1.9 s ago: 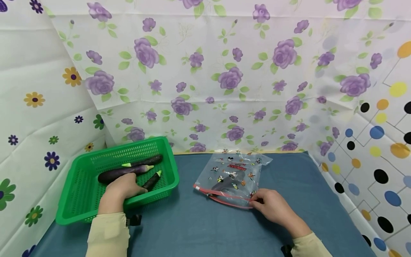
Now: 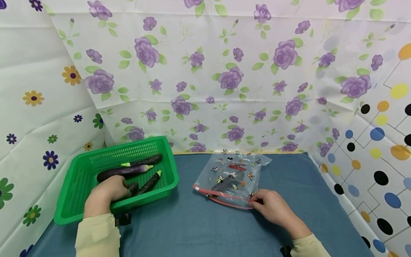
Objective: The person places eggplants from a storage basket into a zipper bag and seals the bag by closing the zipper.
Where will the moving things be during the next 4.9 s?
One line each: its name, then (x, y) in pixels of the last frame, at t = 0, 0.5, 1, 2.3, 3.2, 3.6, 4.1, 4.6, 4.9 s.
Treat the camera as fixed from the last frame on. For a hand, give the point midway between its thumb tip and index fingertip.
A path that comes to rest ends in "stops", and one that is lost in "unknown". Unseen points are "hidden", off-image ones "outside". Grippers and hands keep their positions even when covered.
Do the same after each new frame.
dark eggplant with green stem: (129, 190) (135, 183) (138, 177) (148, 167) (153, 162) (155, 159) (158, 159) (161, 158) (164, 158)
left hand: (126, 191) (136, 179) (142, 171) (150, 160) (155, 155) (155, 153) (157, 151) (161, 151) (164, 152)

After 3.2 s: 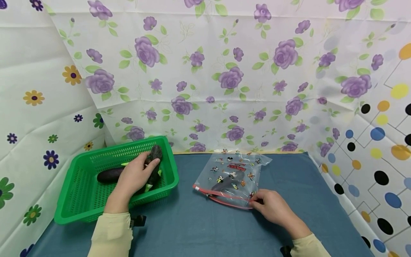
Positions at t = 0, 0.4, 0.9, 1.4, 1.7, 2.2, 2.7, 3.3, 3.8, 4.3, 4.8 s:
dark eggplant with green stem: (153, 161) (155, 159) (158, 158) (161, 158) (164, 158) (169, 157) (172, 156) (183, 161) (190, 166) (196, 172) (201, 178)
left hand: (155, 155) (155, 153) (158, 151) (161, 151) (164, 152) (169, 152) (171, 153) (183, 158) (190, 163) (196, 169) (202, 175)

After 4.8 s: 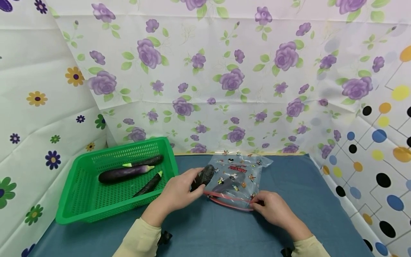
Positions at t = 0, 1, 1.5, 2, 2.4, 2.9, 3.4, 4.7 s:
dark eggplant with green stem: (202, 179) (207, 186) (209, 190) (210, 196) (211, 200) stops
left hand: (203, 176) (208, 182) (209, 187) (210, 194) (211, 198) (212, 201) (211, 204) (208, 204)

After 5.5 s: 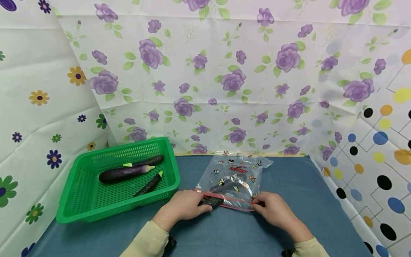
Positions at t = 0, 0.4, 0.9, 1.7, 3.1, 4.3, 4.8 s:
dark eggplant with green stem: (213, 202) (212, 202) (214, 202) (217, 201) (220, 198) (222, 197) (226, 194)

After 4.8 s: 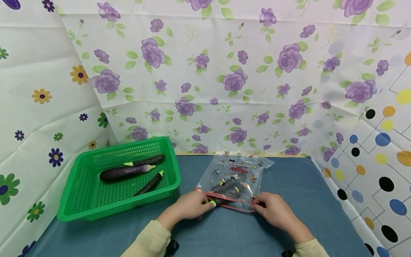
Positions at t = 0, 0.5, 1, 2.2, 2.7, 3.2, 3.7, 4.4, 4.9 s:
dark eggplant with green stem: (227, 194) (227, 187) (223, 182) (216, 180) stops
left hand: (206, 208) (209, 206) (208, 203) (211, 197) (214, 197) (211, 205) (212, 201) stops

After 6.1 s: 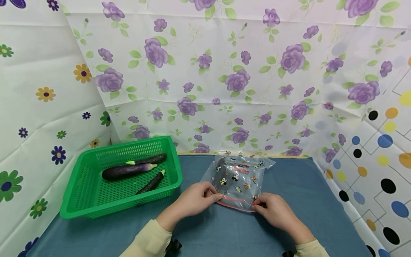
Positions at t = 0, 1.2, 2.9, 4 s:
left hand: (217, 194) (197, 172) (158, 159) (147, 175)

